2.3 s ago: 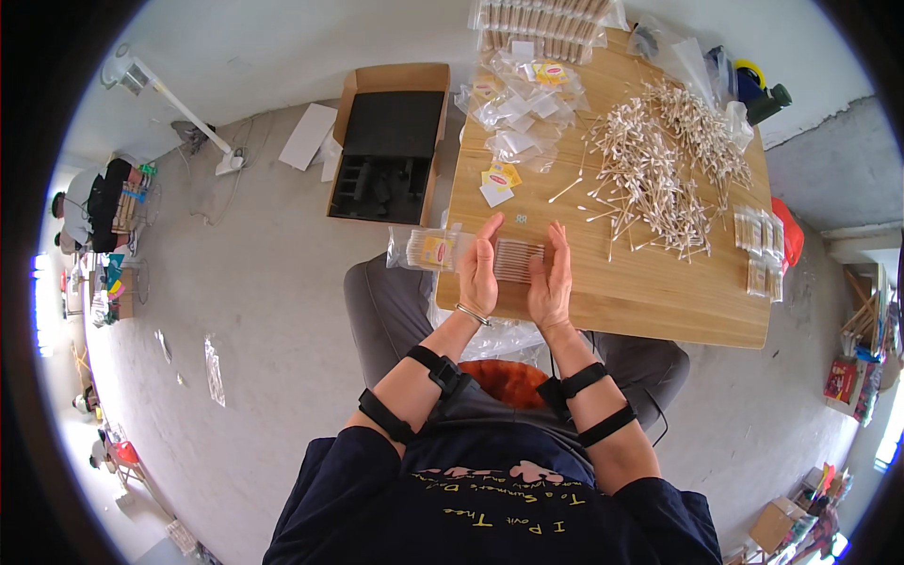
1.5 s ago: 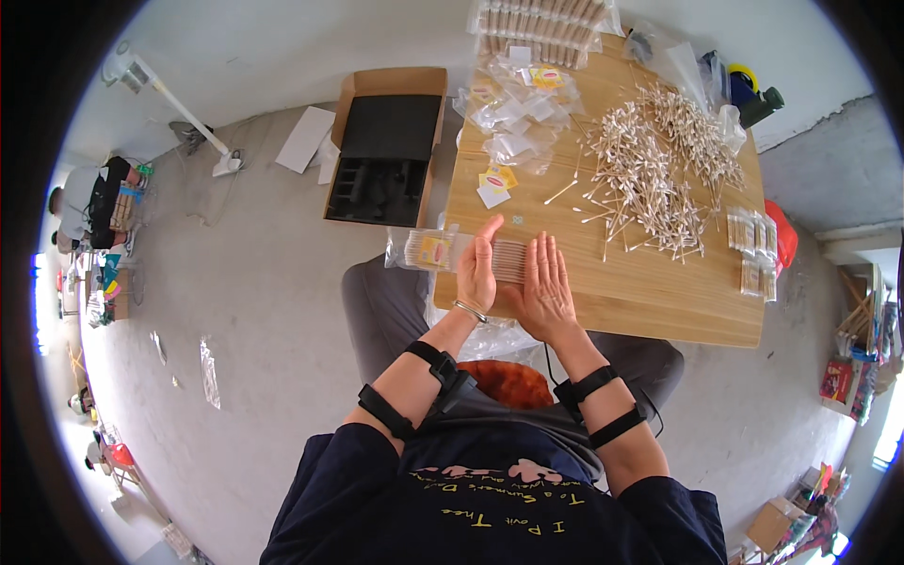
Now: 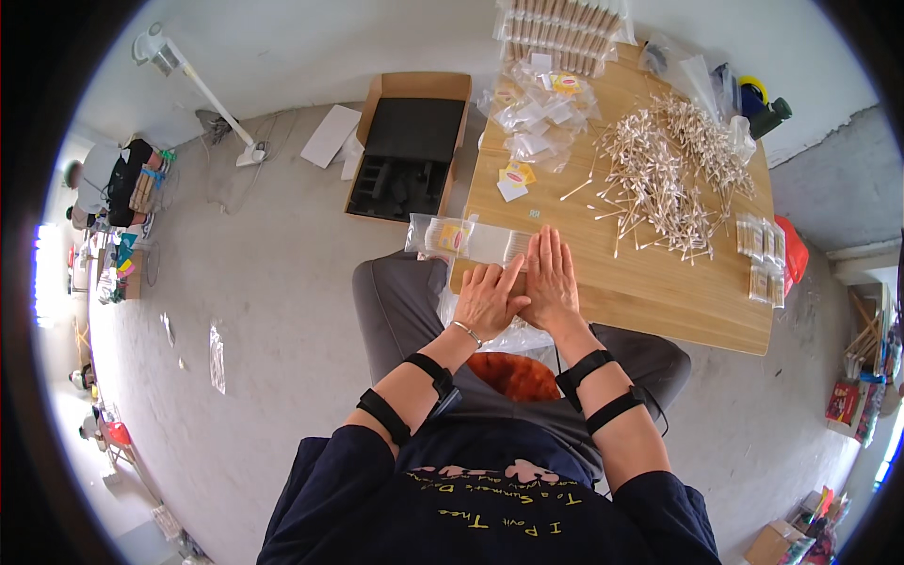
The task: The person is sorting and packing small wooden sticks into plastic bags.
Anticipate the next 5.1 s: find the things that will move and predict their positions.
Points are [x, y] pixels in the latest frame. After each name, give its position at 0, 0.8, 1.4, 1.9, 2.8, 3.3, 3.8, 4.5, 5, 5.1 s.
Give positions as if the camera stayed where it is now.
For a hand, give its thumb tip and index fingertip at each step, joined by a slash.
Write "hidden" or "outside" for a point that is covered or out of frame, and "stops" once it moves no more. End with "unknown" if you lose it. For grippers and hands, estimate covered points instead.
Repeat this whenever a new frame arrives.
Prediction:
bunch of wooden cotton swabs: [525, 251] [524, 251] [524, 251] [524, 251] [521, 253] [516, 252] [511, 252] [509, 252] [496, 246] [495, 245]
left hand: [531, 298]/[520, 260] [535, 293]/[519, 254] [536, 282]/[518, 248] [536, 276]/[518, 240] [515, 266]/[517, 234] [503, 243]/[500, 216] [492, 240]/[499, 218] [491, 237]/[498, 217] [482, 220]/[489, 202] [480, 221]/[488, 204]
right hand: [517, 292]/[539, 234] [521, 286]/[538, 235] [516, 281]/[537, 234] [513, 283]/[537, 234] [501, 297]/[533, 239] [498, 292]/[534, 243] [498, 281]/[525, 245] [497, 279]/[523, 245] [488, 265]/[511, 230] [487, 267]/[510, 232]

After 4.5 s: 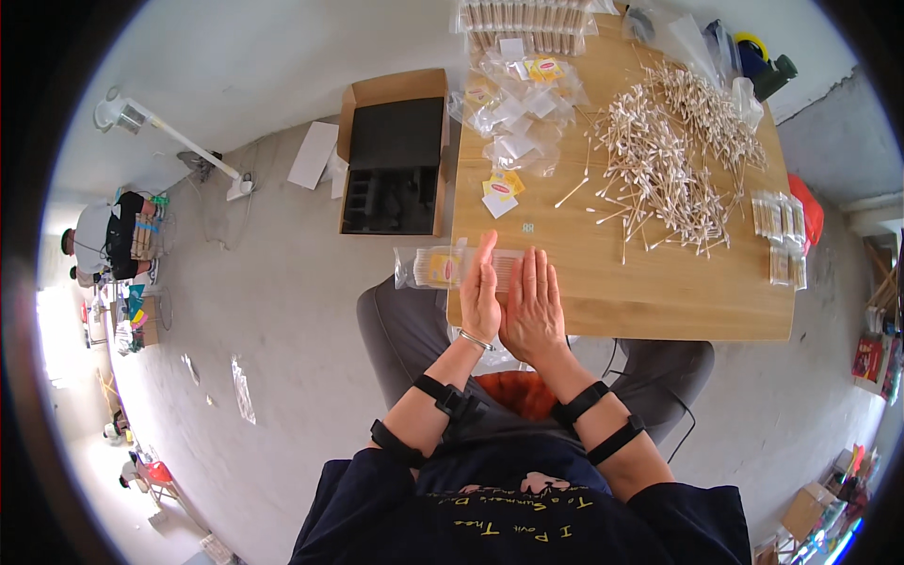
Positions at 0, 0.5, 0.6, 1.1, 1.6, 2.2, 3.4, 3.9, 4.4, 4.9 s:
bunch of wooden cotton swabs: [507, 273] [492, 267] [490, 267] [491, 268] [491, 268] [483, 268] [478, 268] [450, 268] hidden hidden
left hand: [484, 262]/[490, 235] [472, 245]/[477, 220] [470, 246]/[477, 222] [472, 251]/[480, 228] [470, 252]/[481, 229] [426, 256]/[413, 231] [400, 250]/[419, 226] unknown
right hand: [499, 301]/[522, 261] [487, 287]/[506, 246] [487, 291]/[505, 248] [487, 291]/[507, 249] [486, 293]/[507, 250] [482, 298]/[506, 249] [496, 256]/[515, 220] [470, 253]/[479, 221] [475, 253]/[481, 222] [458, 273]/[475, 236]

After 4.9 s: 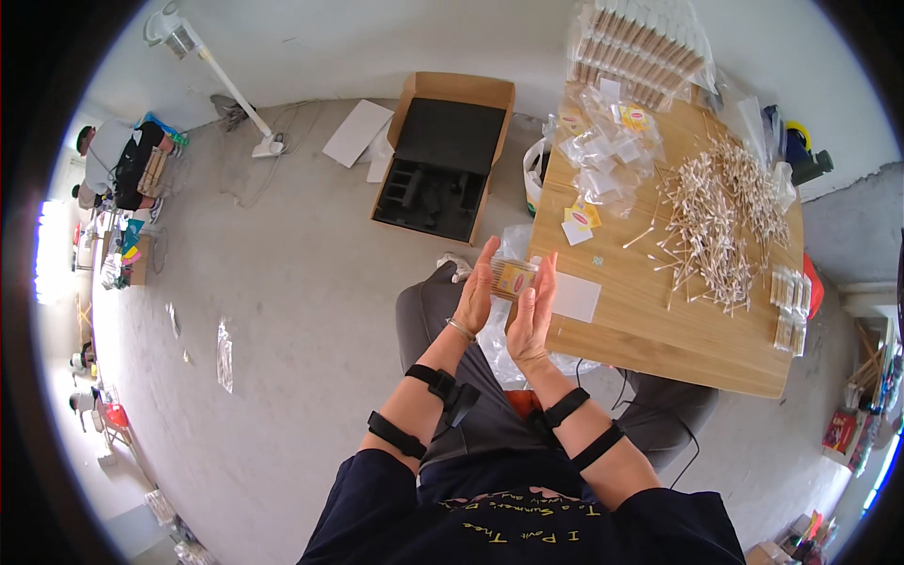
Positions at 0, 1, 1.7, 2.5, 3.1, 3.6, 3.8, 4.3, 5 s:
bunch of wooden cotton swabs: hidden hidden hidden hidden [615, 286] [615, 293] [614, 299] [612, 309] [615, 312]
left hand: [484, 264]/[496, 238] [480, 260]/[493, 236] [484, 263]/[494, 236] [567, 311]/[574, 281] [589, 304]/[606, 280] [596, 298]/[618, 271] [603, 301]/[621, 274] [600, 308]/[604, 295] [605, 317]/[605, 306]
right hand: [533, 289]/[549, 256] [528, 285]/[545, 255] [529, 275]/[547, 247] [657, 282]/[681, 274] [625, 311]/[625, 301] [627, 311]/[627, 298] [624, 310]/[621, 296] [636, 295]/[636, 275] [657, 244]/[654, 234]

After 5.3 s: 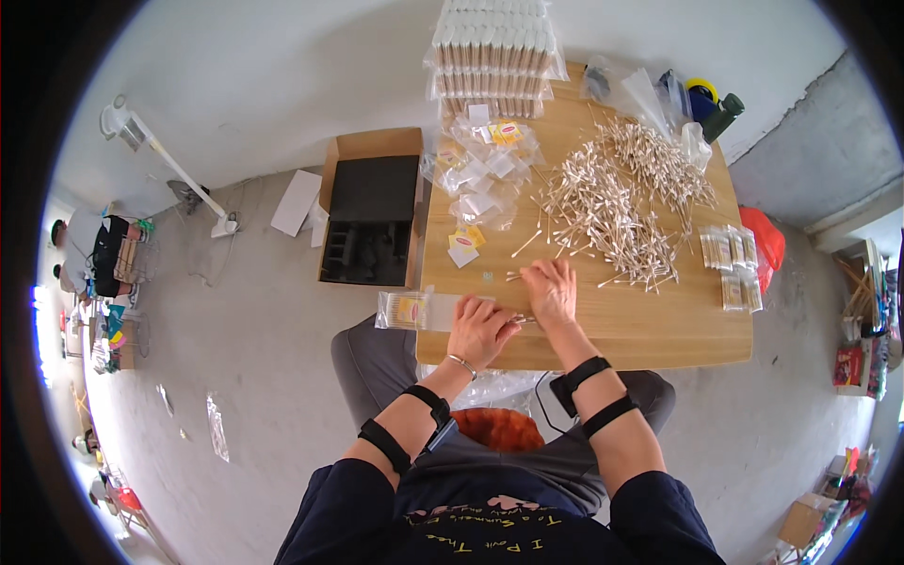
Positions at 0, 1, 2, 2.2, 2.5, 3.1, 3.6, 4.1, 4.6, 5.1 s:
bunch of wooden cotton swabs: [520, 319] [520, 319] [498, 330] [498, 322] [512, 321] [512, 317] [508, 328] stops
single wooden cotton swab: hidden hidden hidden hidden hidden hidden [500, 413] [500, 413] [518, 394] [503, 376]
left hand: [514, 327]/[512, 312] [516, 330]/[512, 312] [482, 307]/[485, 281] [483, 308]/[482, 282] [498, 342]/[491, 307] [504, 319]/[487, 292] [511, 313]/[511, 316] [508, 301]/[513, 305] [512, 391]/[514, 386] [484, 355]/[480, 349]
right hand: [529, 279]/[525, 274] [540, 287]/[540, 282] [491, 350]/[510, 307] [497, 339]/[517, 296] [539, 315]/[538, 304] [539, 303]/[540, 297] [517, 329]/[525, 329] [518, 313]/[514, 316] [540, 334]/[541, 340] [519, 351]/[524, 344]

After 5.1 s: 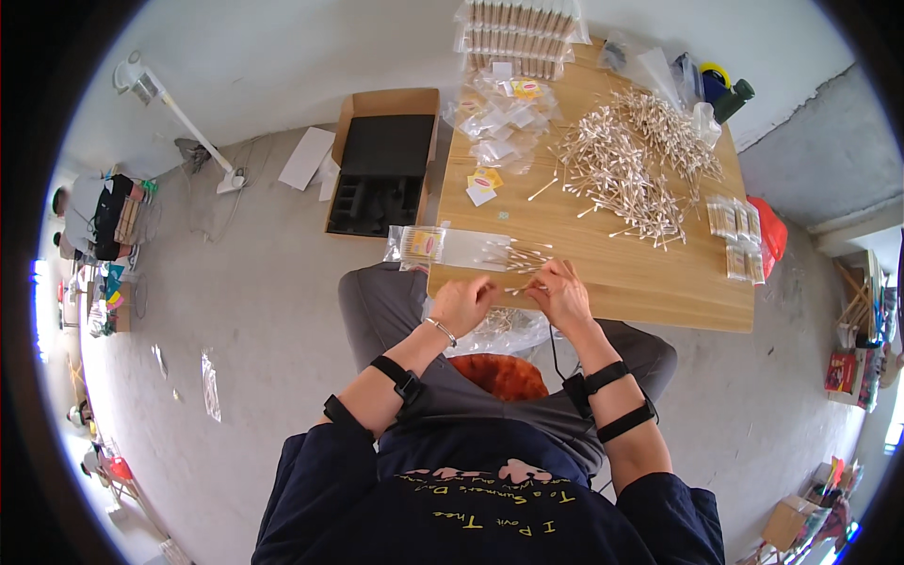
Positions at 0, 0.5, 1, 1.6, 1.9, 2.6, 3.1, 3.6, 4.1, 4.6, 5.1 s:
left hand: [494, 296]/[491, 290] [502, 273]/[495, 230] [503, 275]/[499, 232] [500, 261]/[492, 227] [487, 254]/[483, 230] [489, 249]/[489, 228] [487, 245]/[490, 224] [482, 243]/[486, 222] [487, 242]/[492, 221] [473, 240]/[485, 222] [469, 236]/[484, 221]
right hand: [529, 295]/[534, 288] [541, 276]/[564, 244] [551, 275]/[571, 240] [505, 287]/[523, 245] [490, 298]/[514, 252] [501, 289]/[521, 245] [547, 254]/[570, 224] [532, 247]/[543, 220] [529, 242]/[524, 227] [520, 267]/[522, 254] [518, 289]/[523, 285]

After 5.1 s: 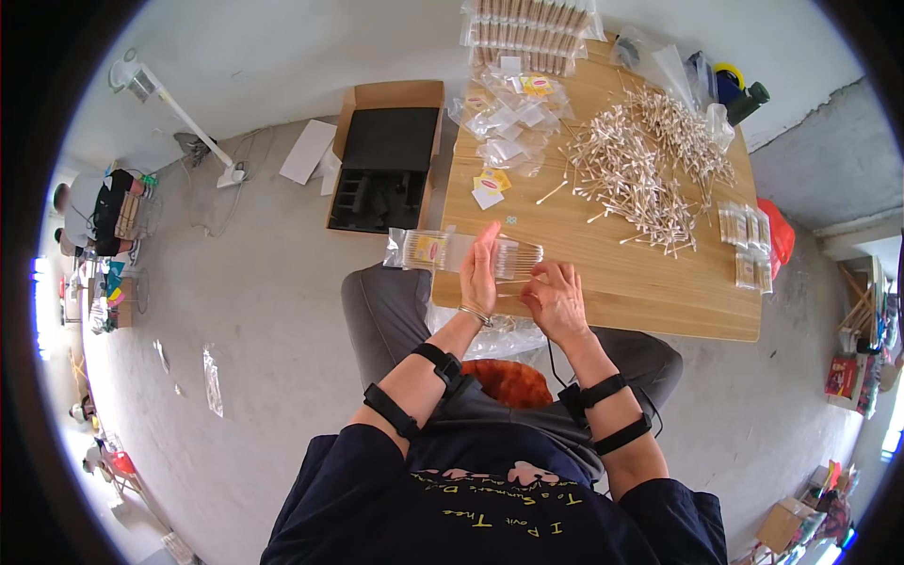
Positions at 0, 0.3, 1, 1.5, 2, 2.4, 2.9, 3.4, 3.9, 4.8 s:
left hand: [475, 241]/[491, 224] [471, 240]/[488, 221] [479, 241]/[492, 220] [483, 241]/[494, 220] [486, 244]/[492, 221] [484, 243]/[490, 220] [481, 241]/[494, 220] [479, 240]/[492, 221] [478, 240]/[492, 221] [498, 290]/[498, 269]
right hand: [525, 296]/[530, 291] [522, 283]/[534, 251] [523, 264]/[542, 226] [499, 289]/[518, 245] [503, 278]/[519, 234] [523, 261]/[527, 229] [541, 245]/[543, 221] [499, 280]/[528, 240] [521, 252]/[535, 222] [493, 292]/[528, 240]

